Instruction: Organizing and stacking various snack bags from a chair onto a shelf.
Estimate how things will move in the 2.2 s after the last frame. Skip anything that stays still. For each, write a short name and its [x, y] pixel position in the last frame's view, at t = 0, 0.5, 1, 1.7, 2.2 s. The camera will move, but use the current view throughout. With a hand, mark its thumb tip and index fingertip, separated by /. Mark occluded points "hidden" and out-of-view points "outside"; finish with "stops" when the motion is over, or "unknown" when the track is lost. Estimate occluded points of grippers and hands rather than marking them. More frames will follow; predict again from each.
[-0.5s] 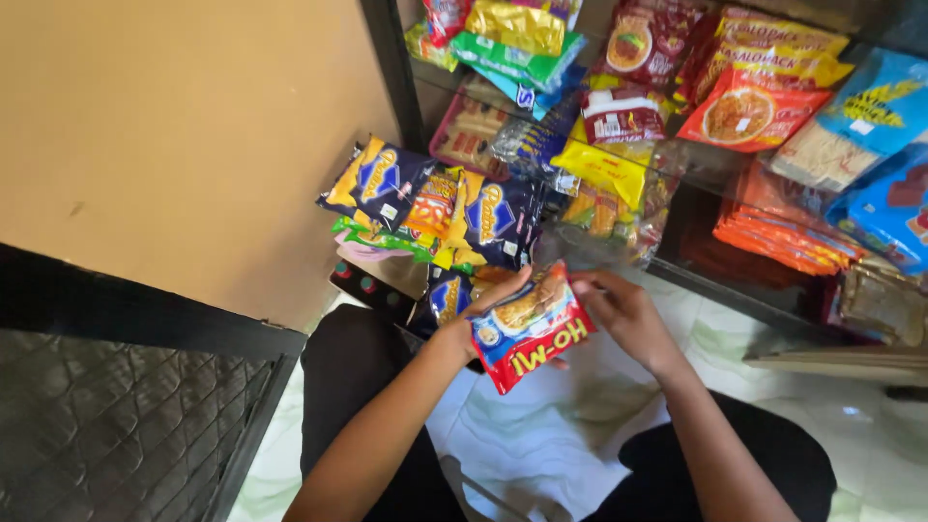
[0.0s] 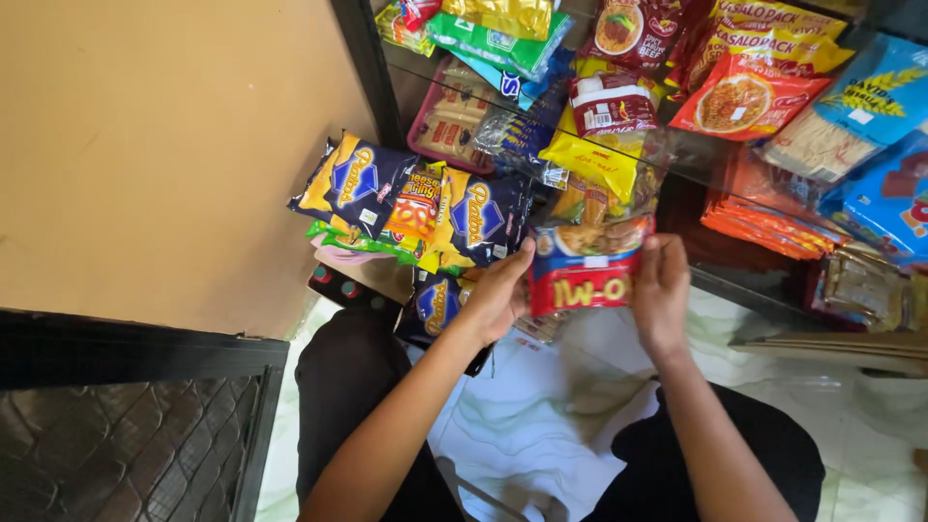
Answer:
red Ho-Mi noodle packet: [587, 268] [568, 278] [586, 290] [560, 319] [554, 301]
left hand: [522, 241]/[554, 253] [505, 243]/[522, 249] [564, 272]/[562, 261] [543, 372]/[543, 347] [557, 326]/[558, 304]
right hand: [650, 238]/[641, 250] [632, 263]/[629, 278] [580, 315]/[592, 277] [563, 330]/[576, 330] [567, 314]/[565, 292]

